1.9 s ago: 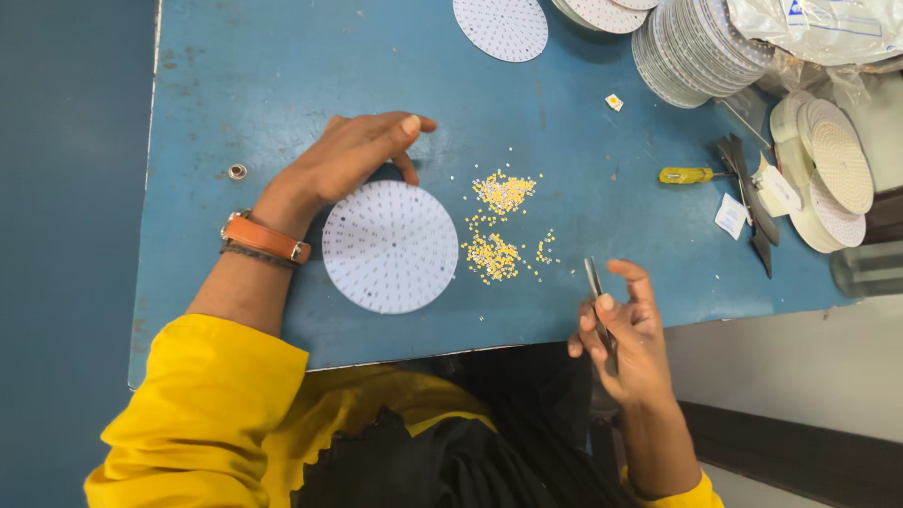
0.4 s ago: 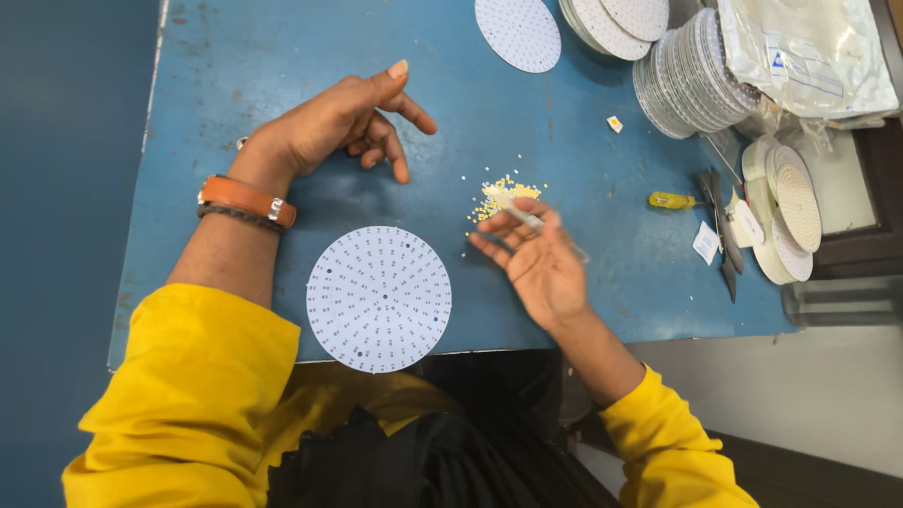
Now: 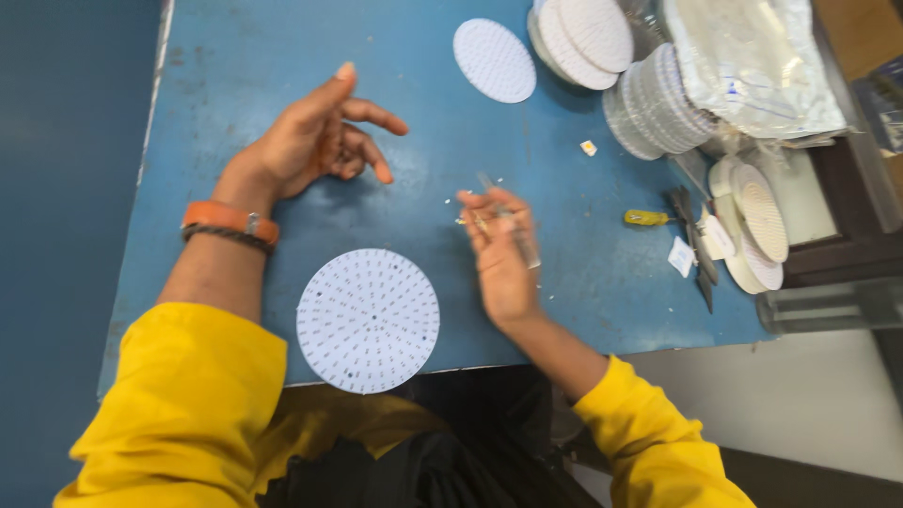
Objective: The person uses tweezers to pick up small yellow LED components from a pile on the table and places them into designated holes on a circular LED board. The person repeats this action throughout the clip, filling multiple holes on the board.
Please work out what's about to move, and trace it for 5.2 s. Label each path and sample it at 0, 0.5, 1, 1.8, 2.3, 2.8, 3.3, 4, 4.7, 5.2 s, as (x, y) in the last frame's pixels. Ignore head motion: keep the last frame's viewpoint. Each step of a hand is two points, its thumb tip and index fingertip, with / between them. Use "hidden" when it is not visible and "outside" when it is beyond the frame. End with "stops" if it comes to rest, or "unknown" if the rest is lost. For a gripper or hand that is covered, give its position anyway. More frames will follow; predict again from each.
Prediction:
metal tweezers: (511, 223) (514, 233) (536, 222) (543, 125) (511, 218) (536, 188) (605, 173) (615, 179) (627, 210) (585, 255)
pile of small yellow LEDs: (481, 219) (527, 216) (512, 206) (509, 212) (535, 212) (560, 208) (560, 218) stops
left hand: (346, 67)/(401, 133) (343, 58)/(396, 122) (361, 75)/(395, 131) (366, 77)/(400, 129) (367, 73)/(399, 123) (368, 73)/(391, 118) (320, 191)/(285, 149) (293, 320)/(295, 288) (296, 140)/(282, 140) (368, 85)/(368, 119)
right hand: (506, 217)/(490, 191) (502, 224)/(496, 200) (522, 217)/(510, 200) (557, 112)/(523, 112) (489, 211)/(480, 182) (517, 194)/(524, 175) (606, 167)/(601, 159) (623, 160)/(603, 150) (631, 193)/(607, 179) (588, 240)/(564, 221)

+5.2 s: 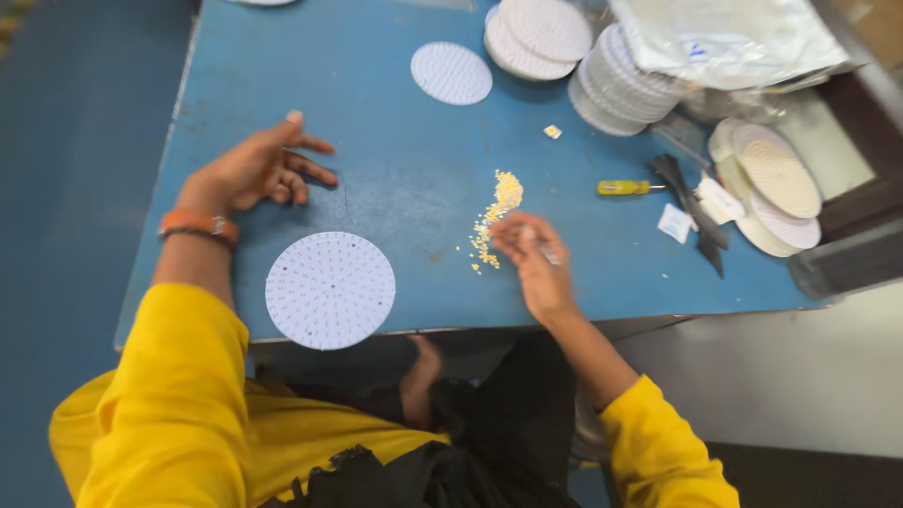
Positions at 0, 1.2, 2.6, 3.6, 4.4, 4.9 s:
metal tweezers: (536, 244) (477, 299) (538, 307) (566, 280) (458, 327) (442, 351)
round white LED board: (330, 289) (370, 299) (386, 282) (384, 290) (358, 284) (368, 284)
left hand: (302, 113)/(331, 148) (333, 160)/(376, 200) (346, 174)/(382, 196) (366, 193)/(398, 206) (358, 197)/(403, 216) (362, 196)/(399, 219)
right hand: (532, 227)/(513, 216) (518, 301)/(488, 296) (517, 301)/(523, 299) (576, 275)/(565, 285) (441, 326)/(447, 319) (427, 342)/(438, 338)

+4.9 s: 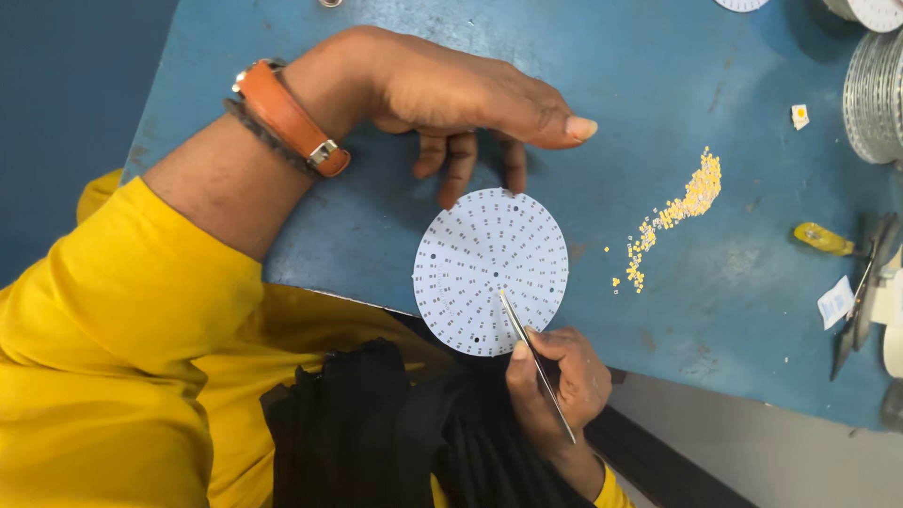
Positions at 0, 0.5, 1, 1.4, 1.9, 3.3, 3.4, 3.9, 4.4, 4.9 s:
metal tweezers: (538, 367) (533, 364) (627, 320) (623, 316) (631, 318) (522, 340) (519, 340) (631, 358) (624, 358) (622, 352)
left hand: (576, 137)/(558, 136) (567, 133)/(549, 130) (576, 133)/(566, 133) (567, 133)/(565, 134) (572, 137)/(561, 133) (569, 142)/(557, 132) (566, 143)/(555, 130) (558, 143)/(560, 138) (549, 147)/(551, 138) (547, 146)/(555, 136)
right hand: (520, 343)/(534, 342) (517, 343)/(534, 338) (613, 300)/(623, 294) (608, 296)/(620, 291) (616, 294)/(622, 289) (502, 313)/(520, 314) (499, 316)/(518, 315) (620, 330)/(631, 328) (609, 330)/(623, 327) (608, 329)/(623, 323)

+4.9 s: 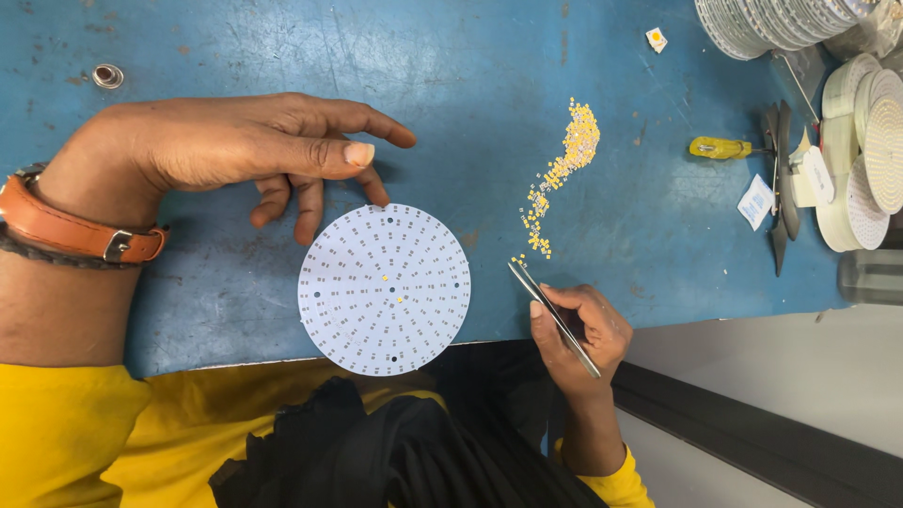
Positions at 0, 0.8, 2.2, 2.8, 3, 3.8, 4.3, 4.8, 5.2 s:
metal tweezers: (555, 319) (443, 339) (564, 322) (506, 331) (453, 318) (569, 295) (574, 306) stops
round white LED board: (384, 289) (367, 301) (389, 295) (380, 300) (373, 304) (376, 302) (382, 294) stops
tiny yellow LED chip: (511, 262) (384, 277) (378, 270) stops
tiny yellow LED chip: hidden hidden (519, 267) (436, 290) (372, 288) (368, 281) stops
left hand: (363, 159)/(406, 135) (357, 160)/(396, 134) (378, 169)/(409, 140) (363, 172)/(404, 141) (366, 171)/(398, 141) (360, 178)/(406, 144) (374, 174)/(402, 143) stops
right hand: (536, 301)/(548, 290) (411, 320)/(428, 311) (544, 302)/(556, 295) (477, 322)/(488, 305) (424, 324)/(431, 297) (544, 277)/(551, 269) (553, 285)/(561, 278) stops

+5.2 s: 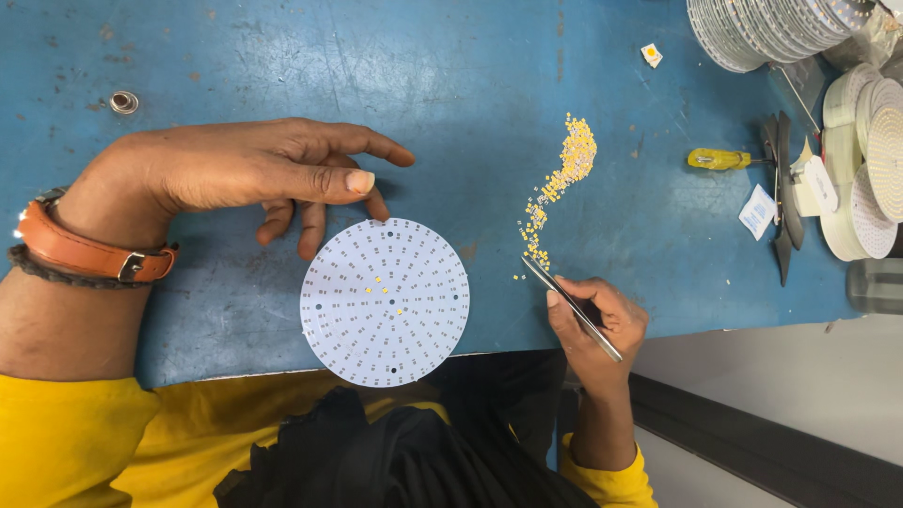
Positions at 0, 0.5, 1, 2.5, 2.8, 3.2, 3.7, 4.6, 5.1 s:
metal tweezers: (571, 308) (582, 313) (523, 320) (580, 307) (573, 306) (565, 301) (573, 301) (469, 305) (467, 297)
round white LED board: (385, 302) (378, 308) (380, 306) (387, 300) (390, 299) (388, 299) (389, 299) (372, 306) (366, 308)
tiny yellow LED chip: hidden (533, 278) (459, 273) (364, 272) stops
tiny yellow LED chip: hidden hidden hidden hidden hidden hidden (525, 248) (385, 300) (383, 300)
right hand: (550, 291)/(559, 281) (582, 307)/(575, 306) (503, 311)/(506, 302) (560, 289)/(568, 280) (555, 287)/(565, 277) (546, 285)/(556, 273) (552, 286)/(558, 276) (447, 314)/(448, 295) (443, 310)/(445, 289)

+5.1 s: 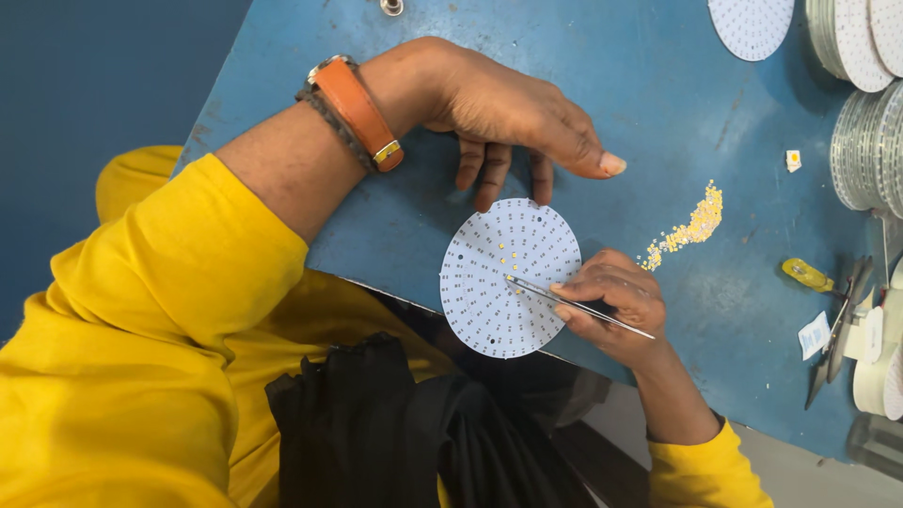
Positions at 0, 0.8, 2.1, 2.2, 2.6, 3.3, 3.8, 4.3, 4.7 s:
metal tweezers: (580, 308) (666, 363) (581, 344) (558, 339) (574, 305) (565, 302) (657, 357) stops
round white LED board: (511, 278) (516, 277) (521, 278) (519, 279) (514, 277) (519, 275) (523, 274) (529, 282) (528, 281)
tiny yellow LED chip: hidden hidden (534, 275) (507, 287) (503, 267) (496, 267) stops
right hand: (550, 309)/(562, 292) (642, 351)/(651, 336) (563, 325)/(574, 321) (525, 322)/(541, 309) (541, 307)/(554, 283) (536, 304)/(546, 280) (642, 333)/(647, 328) stops

